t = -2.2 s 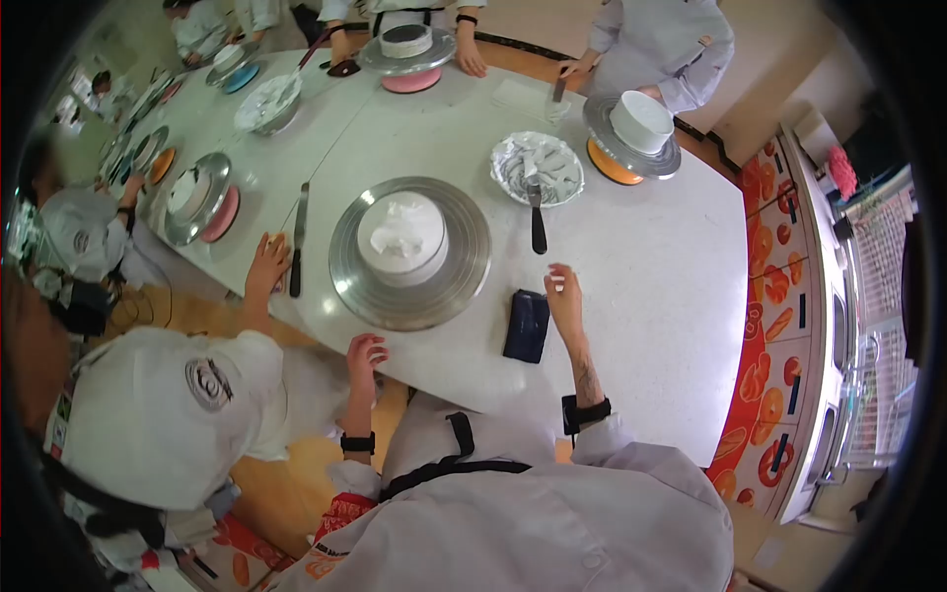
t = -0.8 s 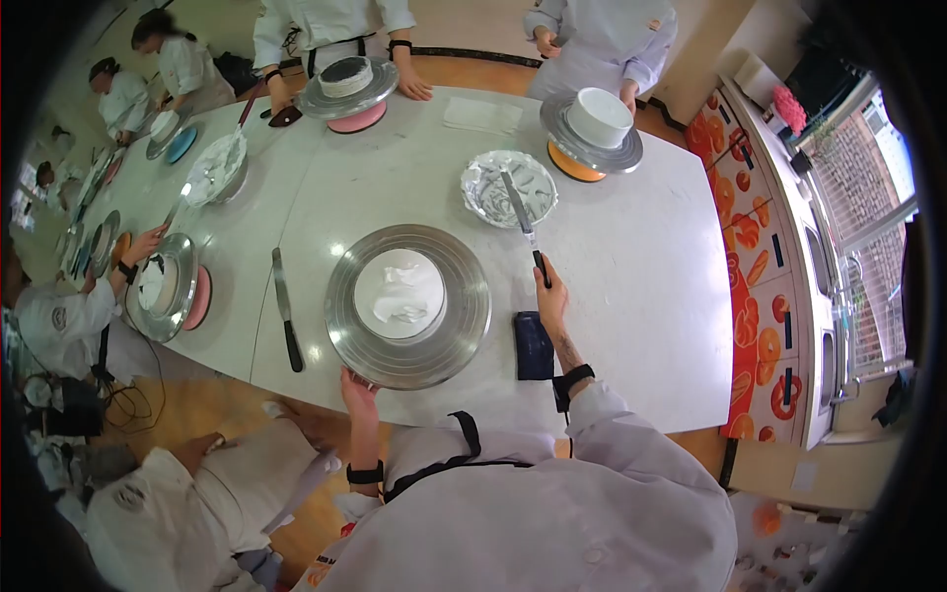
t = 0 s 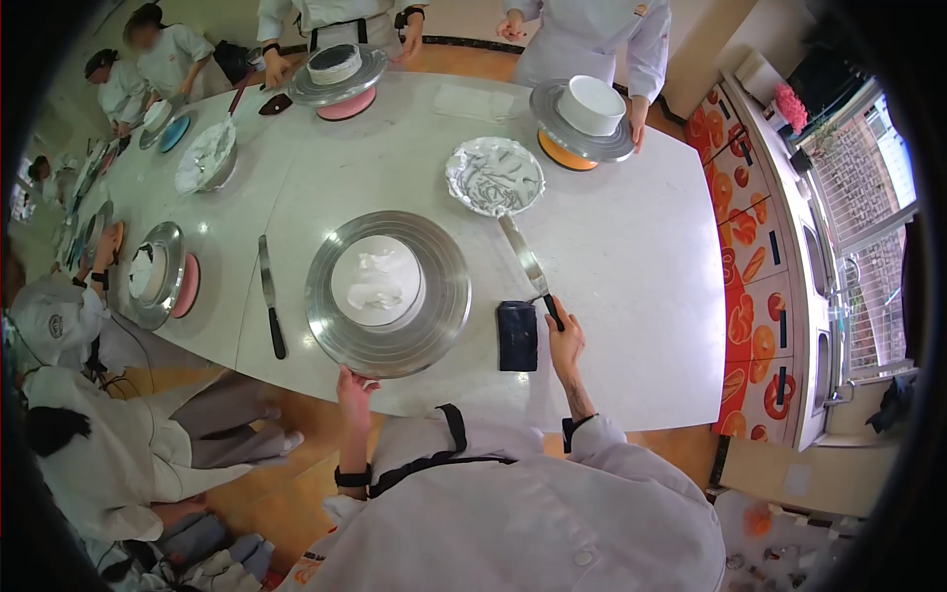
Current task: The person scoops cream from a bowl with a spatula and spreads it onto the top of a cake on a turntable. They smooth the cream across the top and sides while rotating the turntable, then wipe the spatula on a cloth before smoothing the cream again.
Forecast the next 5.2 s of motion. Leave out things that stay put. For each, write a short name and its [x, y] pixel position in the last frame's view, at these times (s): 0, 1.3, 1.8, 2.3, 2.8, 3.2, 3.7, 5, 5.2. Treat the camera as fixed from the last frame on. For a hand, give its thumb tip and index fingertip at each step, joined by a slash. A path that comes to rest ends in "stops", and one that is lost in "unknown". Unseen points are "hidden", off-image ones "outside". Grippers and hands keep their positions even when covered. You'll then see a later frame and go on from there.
metal spatula with black handle: [534, 275] [551, 193] [545, 241] [451, 290] [448, 316] [447, 312] [441, 318] stops
left hand: [341, 365]/[360, 362] [327, 356]/[342, 355] [324, 355]/[341, 351] [327, 355]/[342, 354] [350, 368]/[367, 372] [323, 361]/[330, 356] [315, 357]/[328, 348] [358, 368]/[374, 364] [314, 355]/[323, 349]
right hand: [550, 318]/[558, 298] [588, 181]/[601, 194] [585, 245]/[576, 263] [505, 341]/[501, 320] [491, 364]/[489, 342] [499, 361]/[497, 338] [494, 368]/[491, 341] [488, 381]/[486, 354] [485, 384]/[484, 356]

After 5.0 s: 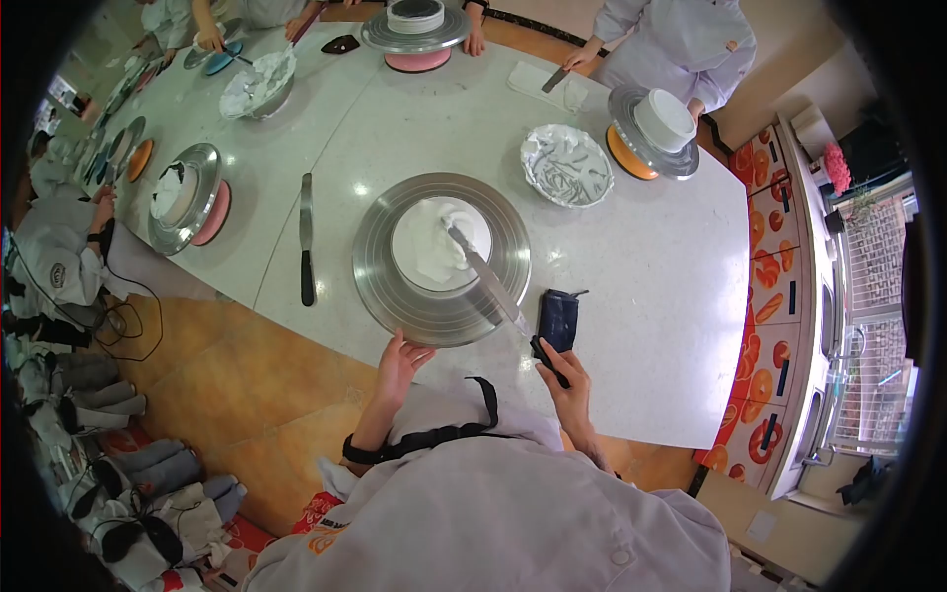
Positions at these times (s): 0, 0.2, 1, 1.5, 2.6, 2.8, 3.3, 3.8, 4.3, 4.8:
metal spatula with black handle: [507, 305] [505, 304] [499, 304] [499, 308] [493, 310] [492, 310] [489, 309] [483, 309] [500, 285] [522, 288]
left hand: [401, 332]/[417, 330] [356, 311]/[365, 305] [388, 329]/[397, 325] [394, 326]/[399, 322] [362, 305]/[364, 299] [388, 323]/[386, 321] [396, 331]/[398, 328] [367, 306]/[374, 305] [373, 310]/[382, 315] [352, 282]/[365, 283]
right hand: [540, 368]/[545, 342] [536, 371]/[541, 344] [537, 371]/[541, 346] [536, 376]/[540, 350] [532, 378]/[535, 352] [532, 379]/[535, 353] [529, 376]/[533, 352] [517, 380]/[524, 355] [539, 363]/[545, 338] [566, 344]/[568, 320]

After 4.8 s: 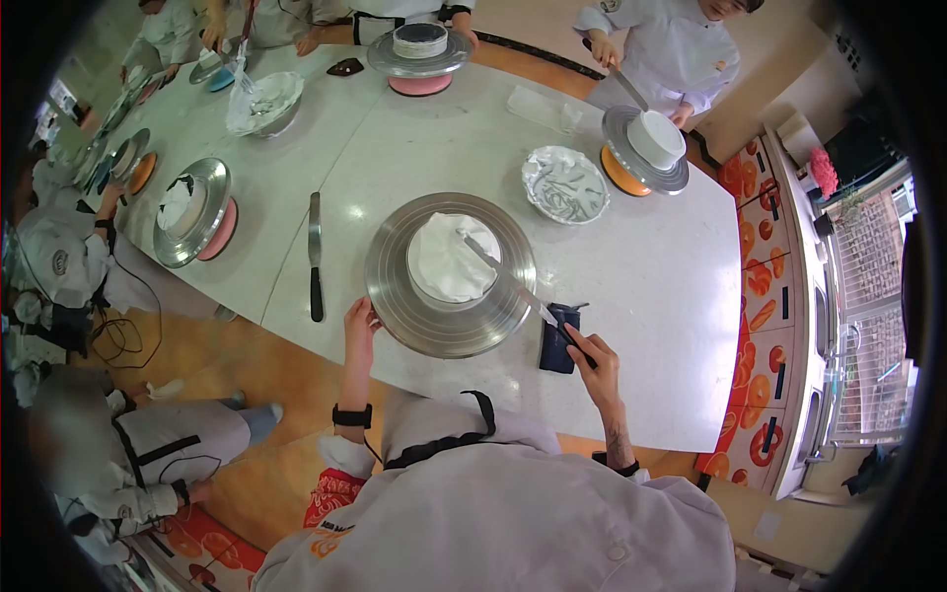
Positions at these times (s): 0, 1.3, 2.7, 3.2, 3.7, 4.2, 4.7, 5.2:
metal spatula with black handle: [530, 297] [626, 207] [649, 235] [621, 261] [619, 266] [629, 273] [543, 263] [520, 313]
metal bowl of white cream: [564, 185] [564, 185] [597, 211] stops
left hand: [364, 296]/[376, 297] [375, 338]/[359, 331] [550, 234]/[559, 232] [566, 250]/[572, 241] [579, 244]/[589, 237] [571, 258]/[573, 256] [515, 333]/[528, 323] [425, 372]/[432, 354]
right hand: [573, 348]/[574, 325] [645, 231]/[645, 230] [670, 236]/[672, 242] [631, 274]/[630, 285] [631, 277]/[625, 284] [647, 297]/[629, 291] [579, 311]/[574, 283] [572, 347]/[561, 326]

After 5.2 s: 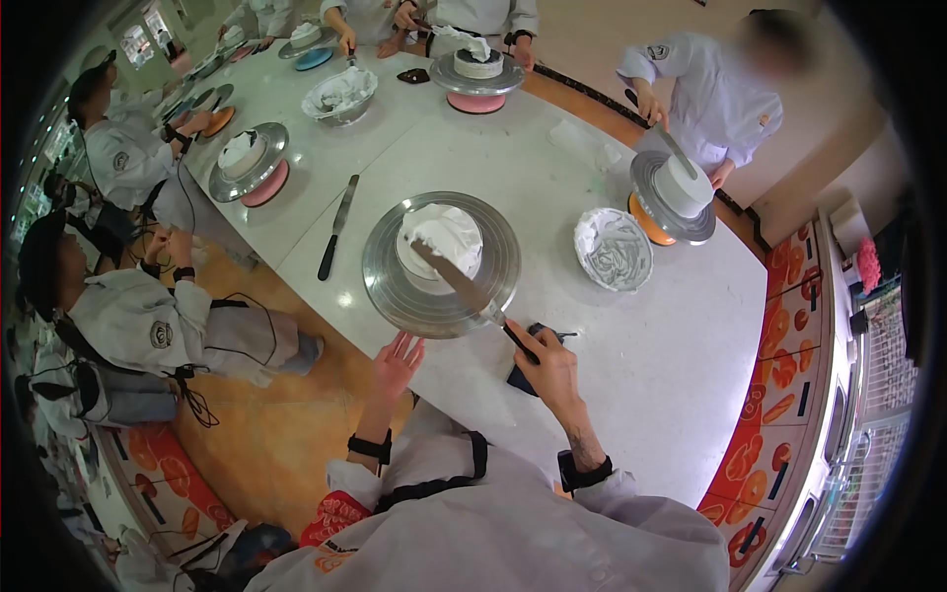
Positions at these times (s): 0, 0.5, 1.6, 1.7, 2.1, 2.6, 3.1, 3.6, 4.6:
metal spatula with black handle: [478, 300] [501, 274] [467, 314] [465, 315] [467, 317] [461, 320] [440, 276] [431, 291] [455, 269]
round metal cake turntable: [441, 265] [440, 264] [428, 254] [426, 253] [426, 254] [425, 251] [418, 248] [428, 253] [419, 245]
white cream-topped cake: [440, 249] [442, 246] [430, 239] stops
left hand: [391, 344]/[404, 332] [373, 307]/[380, 299] [364, 285]/[379, 287] [366, 303]/[380, 307] [368, 295]/[376, 299] [366, 292]/[374, 291] [357, 255]/[369, 259] [365, 242]/[376, 245] [353, 229]/[365, 234]
right hand: [524, 351]/[515, 324] [522, 324]/[521, 301] [436, 354]/[456, 339] [432, 353]/[450, 338] [432, 354]/[455, 342] [426, 358]/[448, 346] [420, 341]/[433, 320] [447, 354]/[450, 323] [465, 327]/[475, 303]

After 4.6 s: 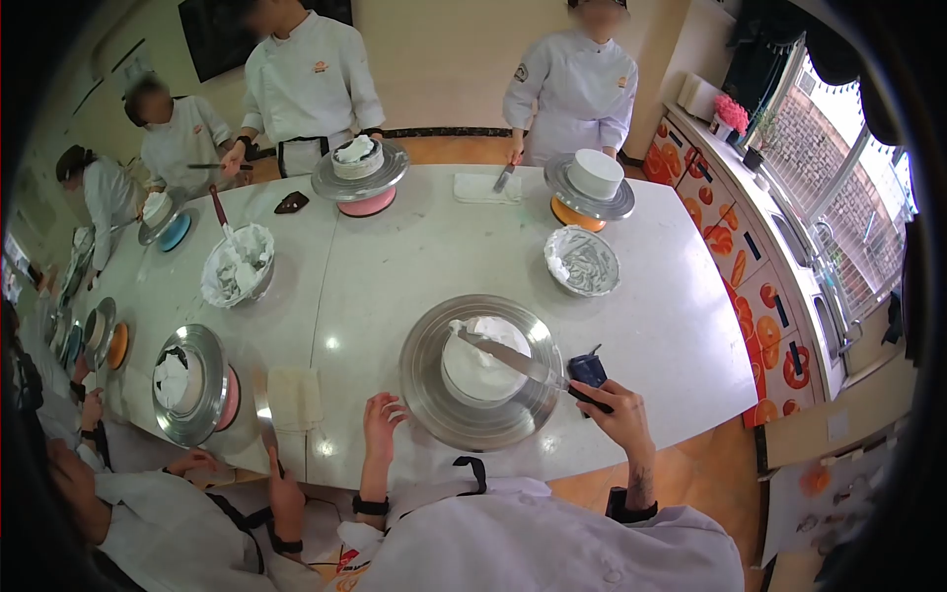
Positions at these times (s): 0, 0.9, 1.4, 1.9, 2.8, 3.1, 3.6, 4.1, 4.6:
metal spatula with black handle: [536, 370] [538, 373] [538, 376] [541, 383] [548, 356] [543, 373] [541, 372] [543, 379] [562, 371]
left hand: [377, 398]/[388, 395] [370, 398]/[382, 396] [369, 399]/[381, 397] [368, 399]/[379, 397] [368, 401]/[378, 399] [369, 401]/[380, 399] [404, 406]/[407, 395] [433, 429]/[435, 416] [421, 419]/[422, 415]
right hand: [582, 405]/[579, 383] [582, 405]/[578, 383] [582, 408]/[579, 386] [587, 418]/[582, 395] [597, 409]/[592, 385] [587, 412]/[584, 386] [586, 412]/[583, 388] [591, 415]/[589, 391] [601, 410]/[603, 394]

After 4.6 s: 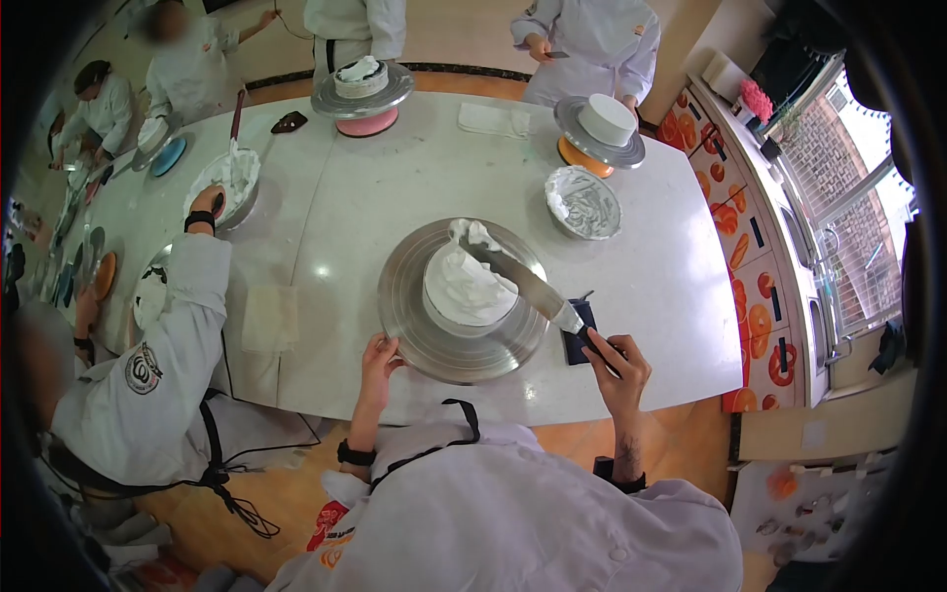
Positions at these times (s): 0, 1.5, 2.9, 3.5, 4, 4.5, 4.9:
metal spatula with black handle: [550, 303] [599, 228] [619, 264] [600, 262] [610, 290] [622, 287] [594, 266]
left hand: [396, 342]/[398, 338] [499, 392]/[497, 390] [526, 385]/[523, 382] [524, 382]/[523, 379] [525, 383]/[523, 380] [523, 384]/[521, 381] [515, 385]/[512, 383]
right hand: [588, 352]/[592, 334] [606, 268]/[610, 251] [632, 291]/[624, 283] [613, 283]/[602, 288] [626, 317]/[612, 321] [639, 316]/[628, 312] [613, 287]/[606, 284]

